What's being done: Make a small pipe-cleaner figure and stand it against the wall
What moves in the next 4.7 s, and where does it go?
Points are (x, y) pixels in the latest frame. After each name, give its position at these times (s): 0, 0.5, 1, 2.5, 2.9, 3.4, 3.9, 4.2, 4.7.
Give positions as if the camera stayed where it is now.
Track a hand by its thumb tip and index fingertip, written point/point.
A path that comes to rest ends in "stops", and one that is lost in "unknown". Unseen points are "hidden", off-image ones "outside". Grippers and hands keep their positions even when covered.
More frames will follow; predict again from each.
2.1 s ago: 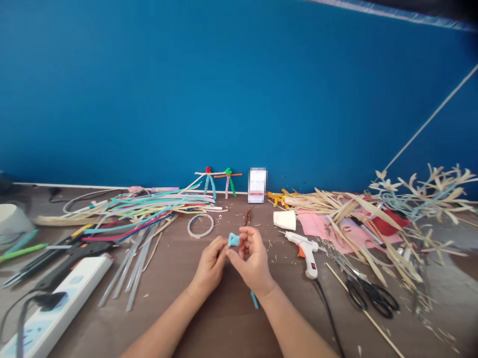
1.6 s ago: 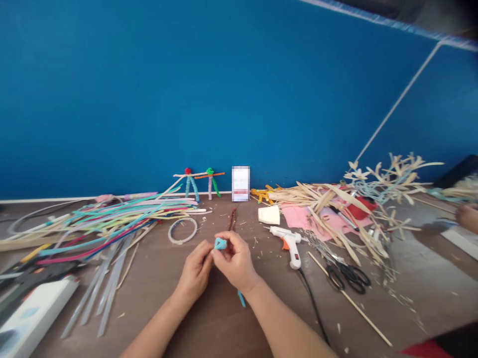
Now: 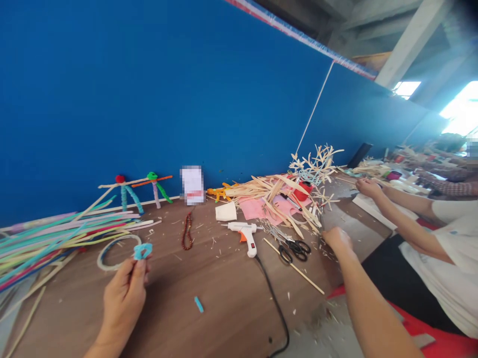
light blue looped pipe-cleaner figure: (142, 254) (141, 254) (138, 254) (139, 254) (136, 253) (128, 268) (114, 269) (118, 273) (155, 272)
thin silver wire: hidden (321, 235) (321, 234) (325, 245) (315, 233) (212, 247) (185, 265) (172, 271) (171, 273)
left hand: (146, 262)/(151, 259) (144, 263)/(150, 259) (143, 263)/(148, 258) (142, 262)/(148, 257) (141, 261)/(146, 257) (132, 261)/(137, 262) (112, 258)/(118, 258) (119, 260)/(126, 265) (158, 267)/(163, 274)

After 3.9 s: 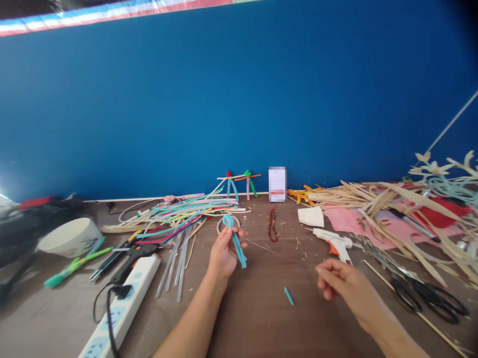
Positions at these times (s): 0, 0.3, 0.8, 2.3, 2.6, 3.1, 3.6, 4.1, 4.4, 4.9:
light blue looped pipe-cleaner figure: (235, 238) (239, 241) (259, 250) (242, 239) (239, 237) (238, 237) (234, 235) (240, 241) (242, 244) (233, 236)
thin silver wire: (279, 255) (275, 255) (273, 256) (257, 259) (251, 273) (245, 242) (242, 246) (248, 241) (252, 249) (243, 242)
left hand: (233, 229)/(236, 231) (239, 232)/(242, 238) (262, 248)/(264, 255) (244, 233)/(246, 233) (242, 232)/(244, 232) (239, 230)/(241, 229) (234, 228)/(235, 227) (244, 233)/(247, 234) (246, 238)/(249, 241) (235, 230)/(235, 232)
right hand: (315, 270)/(315, 275) (311, 228)/(309, 229) (268, 217)/(264, 218) (246, 240)/(245, 246) (241, 248)/(244, 252) (245, 241)/(242, 248) (244, 243)/(243, 254) (247, 240)/(246, 250) (249, 246)/(251, 256) (247, 245)/(249, 258)

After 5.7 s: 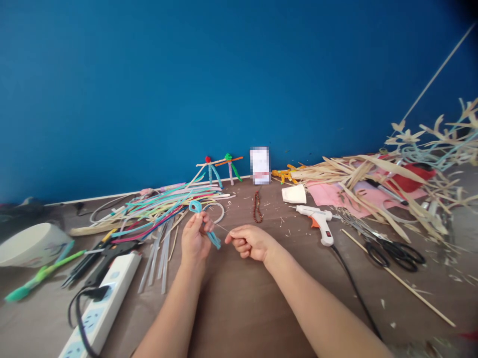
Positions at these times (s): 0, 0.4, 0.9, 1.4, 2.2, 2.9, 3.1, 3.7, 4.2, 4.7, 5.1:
light blue looped pipe-cleaner figure: (203, 222) (197, 222) (189, 222) (189, 220) (191, 222) (192, 221) (192, 221) (193, 222) (198, 221) (210, 222) (221, 226)
left hand: (205, 214)/(204, 216) (197, 213)/(196, 215) (188, 213)/(186, 214) (189, 211)/(190, 212) (191, 212)/(192, 212) (192, 212)/(192, 212) (192, 211)/(193, 212) (194, 212)/(195, 212) (199, 211)/(200, 212) (210, 215)/(212, 216) (224, 218)/(227, 220)
right hand: (230, 234)/(228, 242) (230, 236)/(228, 244) (228, 239)/(229, 246) (232, 232)/(232, 235) (233, 235)/(234, 241) (233, 236)/(234, 240) (232, 237)/(234, 240) (235, 244)/(233, 244) (228, 236)/(224, 243) (227, 233)/(229, 241) (230, 227)/(228, 236)

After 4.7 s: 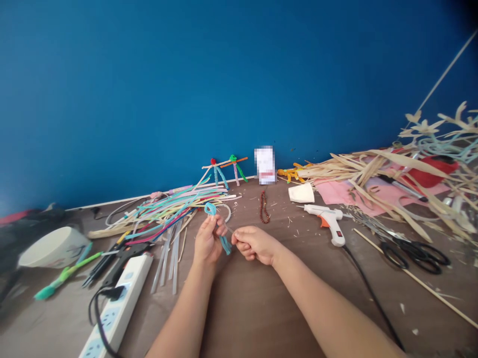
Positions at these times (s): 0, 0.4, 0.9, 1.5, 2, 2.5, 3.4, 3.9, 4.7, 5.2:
light blue looped pipe-cleaner figure: (217, 224) (228, 227) (212, 224) (215, 225) (215, 225) (217, 225) (215, 225) (230, 219) (237, 223) (237, 222)
thin silver wire: (229, 230) (236, 229) (232, 229) (227, 235) (224, 238) (220, 242) (217, 248) (231, 233) hidden hidden
left hand: (217, 216)/(218, 218) (231, 219)/(234, 221) (213, 216)/(213, 216) (215, 217)/(214, 219) (215, 217)/(213, 220) (219, 217)/(218, 219) (217, 216)/(216, 219) (230, 220)/(234, 225) (236, 222)/(239, 222) (236, 223)/(238, 224)
right hand: (234, 234)/(236, 242) (237, 228)/(236, 237) (241, 232)/(241, 240) (232, 245)/(240, 254) (227, 247)/(237, 258) (224, 257)/(229, 273) (222, 261)/(224, 276) (233, 235)/(233, 241) (244, 223)/(245, 233) (241, 224)/(238, 229)

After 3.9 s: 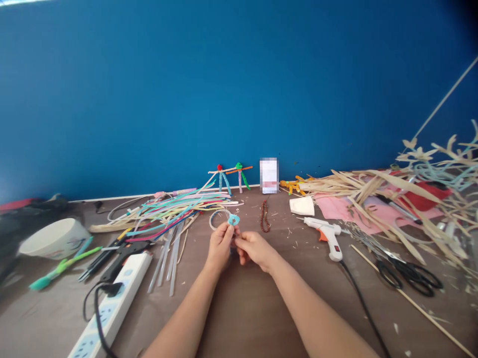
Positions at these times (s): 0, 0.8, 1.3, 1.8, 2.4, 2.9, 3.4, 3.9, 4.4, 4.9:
light blue looped pipe-cleaner figure: (233, 225) (240, 229) (240, 228) (240, 228) (239, 227) (241, 230) (242, 229) (242, 229) (240, 233) (238, 233)
right hand: (235, 241)/(235, 247) (246, 229)/(246, 240) (243, 231)/(240, 236) (245, 232)/(242, 236) (243, 231)/(241, 236) (243, 232)/(240, 232) (242, 232)/(240, 234) stops

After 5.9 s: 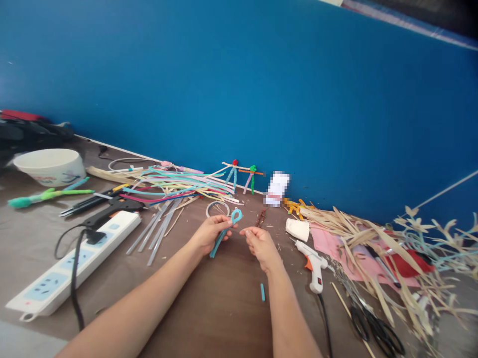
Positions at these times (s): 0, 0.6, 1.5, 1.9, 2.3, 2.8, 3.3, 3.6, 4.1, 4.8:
light blue looped pipe-cleaner figure: (228, 227) (232, 228) (238, 225) (242, 237) (245, 243) (248, 246) (246, 228) (240, 220) (233, 217) (233, 224)
thin silver wire: (237, 230) hidden hidden hidden hidden (241, 235) (244, 240) (240, 228) (237, 228) (238, 224)
left hand: (235, 221)/(232, 223) (237, 224)/(232, 226) (232, 229)/(231, 232) (241, 239)/(237, 241) (244, 245)/(240, 246) (246, 249)/(243, 251) (243, 230)/(240, 233) (238, 223)/(234, 226) (233, 219)/(231, 221) (237, 222)/(234, 222)
right hand: (245, 230)/(240, 234) (243, 233)/(237, 228) (241, 235)/(237, 234) (247, 231)/(247, 232) (244, 234)/(243, 235) (243, 234)/(248, 233) (243, 226)/(250, 226) (239, 224)/(245, 227) (239, 226)/(243, 231) (240, 228)/(240, 227)

